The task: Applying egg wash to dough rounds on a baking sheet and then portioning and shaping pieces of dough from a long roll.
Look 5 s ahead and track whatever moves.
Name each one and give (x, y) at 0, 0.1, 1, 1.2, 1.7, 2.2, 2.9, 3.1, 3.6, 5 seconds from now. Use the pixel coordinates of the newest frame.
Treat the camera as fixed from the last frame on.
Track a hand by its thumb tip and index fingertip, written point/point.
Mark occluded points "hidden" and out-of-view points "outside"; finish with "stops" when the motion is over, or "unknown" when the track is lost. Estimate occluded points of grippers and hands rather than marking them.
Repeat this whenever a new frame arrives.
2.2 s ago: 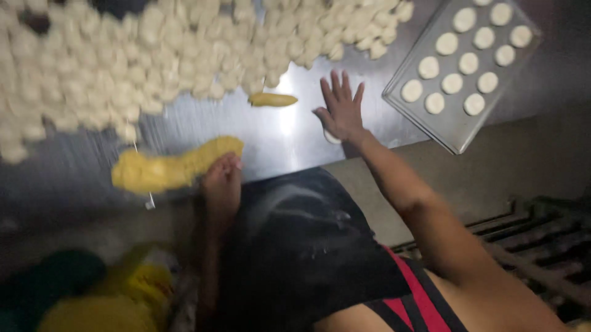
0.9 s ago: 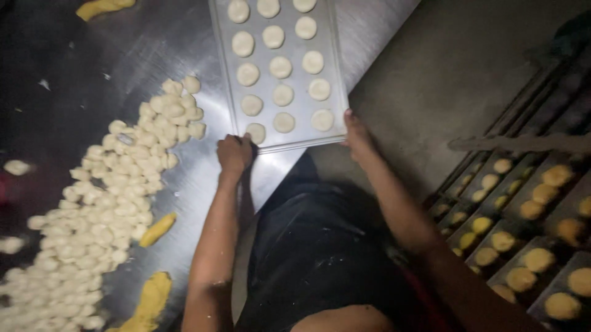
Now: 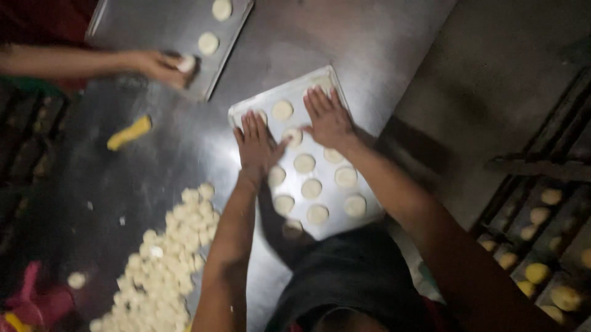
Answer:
left hand: (289, 138)/(257, 112) (293, 137)/(258, 111) (305, 130)/(282, 98) (286, 163)/(271, 137) (291, 187)/(277, 159) (305, 220)/(286, 189) (339, 220)/(322, 180) (342, 221)/(324, 180) (341, 243)/(306, 212) (273, 316)/(262, 310)
right hand: (299, 127)/(306, 94) (299, 128)/(307, 93) (303, 144)/(309, 113) (285, 168)/(284, 134) (297, 190)/(294, 158) (320, 183)/(324, 150) (331, 204)/(339, 172) (332, 204)/(339, 171) (351, 228)/(353, 195) (284, 213)/(286, 180)

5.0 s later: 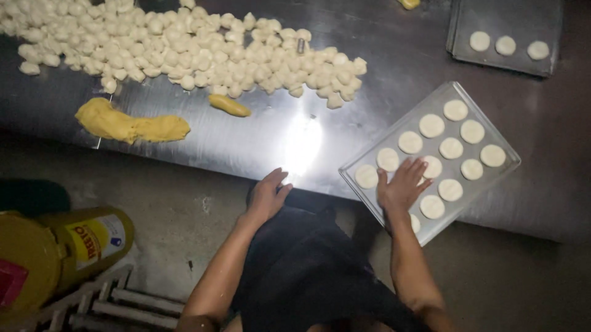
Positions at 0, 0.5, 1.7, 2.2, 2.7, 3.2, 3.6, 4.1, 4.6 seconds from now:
small metal razor blade: (301, 46) (301, 46) (438, 122) (476, 107) (428, 136) (405, 173) (483, 139) (455, 158) (479, 194)
left hand: (289, 186)/(285, 173) (281, 72)/(279, 66) (434, 118)/(434, 114) (473, 111)/(473, 108) (428, 139)/(426, 135) (407, 174)/(408, 170) (478, 141)/(479, 137) (456, 162)/(454, 159) (477, 195)/(478, 190)
right hand: (389, 165)/(420, 157) (363, 166)/(391, 154) (358, 286)/(362, 285) (383, 289)/(383, 284) (395, 288)/(392, 283) (384, 291)/(381, 287) (417, 285)/(412, 286) (412, 292)/(408, 292) (409, 289)/(405, 279)

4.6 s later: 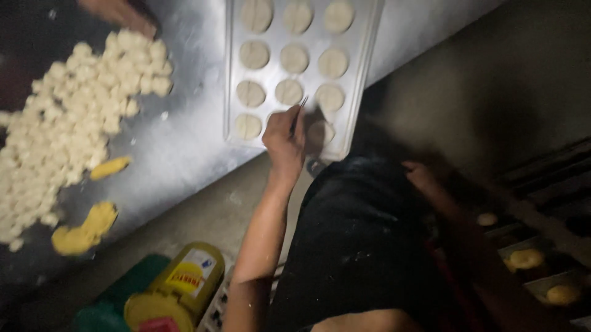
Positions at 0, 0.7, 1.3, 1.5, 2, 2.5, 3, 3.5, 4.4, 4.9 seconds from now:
small metal razor blade: (303, 104) (285, 167) (273, 212) (245, 213) (183, 215) (58, 137) outside outside stops
left hand: (300, 109)/(297, 104) (308, 37)/(309, 34) (271, 227)/(267, 222) (237, 240)/(235, 237) (173, 228)/(171, 224) (125, 237)/(124, 232) (65, 250)/(70, 245) outside outside outside
right hand: (405, 169)/(400, 160) (414, 169)/(417, 166) (388, 184)/(387, 181) (337, 187)/(337, 176) (174, 221)/(171, 214) (45, 138)/(43, 138) outside outside outside outside

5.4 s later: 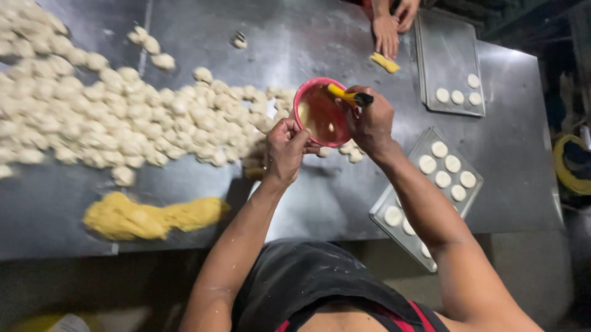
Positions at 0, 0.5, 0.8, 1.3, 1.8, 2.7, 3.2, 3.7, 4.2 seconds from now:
pink plastic scoop of egg wash: (326, 112) (412, 174) (383, 194) (349, 252) (348, 265) (357, 246) (352, 259) (348, 262) (351, 265)
yellow-handled pastry brush: (344, 94) (466, 157) (446, 188) (422, 199) (472, 157) (442, 260) (446, 194) (414, 214) (432, 188)
left hand: (308, 128)/(303, 131) (403, 189)/(399, 190) (376, 213)/(375, 212) (345, 282)/(343, 282) (346, 295)/(341, 294) (352, 273)/(349, 274) (349, 287)/(345, 287) (347, 293)/(343, 293) (349, 294)/(345, 294)
right hand: (338, 101)/(349, 92) (471, 154)/(477, 151) (457, 185)/(455, 183) (430, 200)/(430, 194) (473, 165)/(479, 164) (457, 262)/(457, 253) (454, 196)/(455, 194) (425, 215)/(423, 207) (442, 191)/(447, 184)

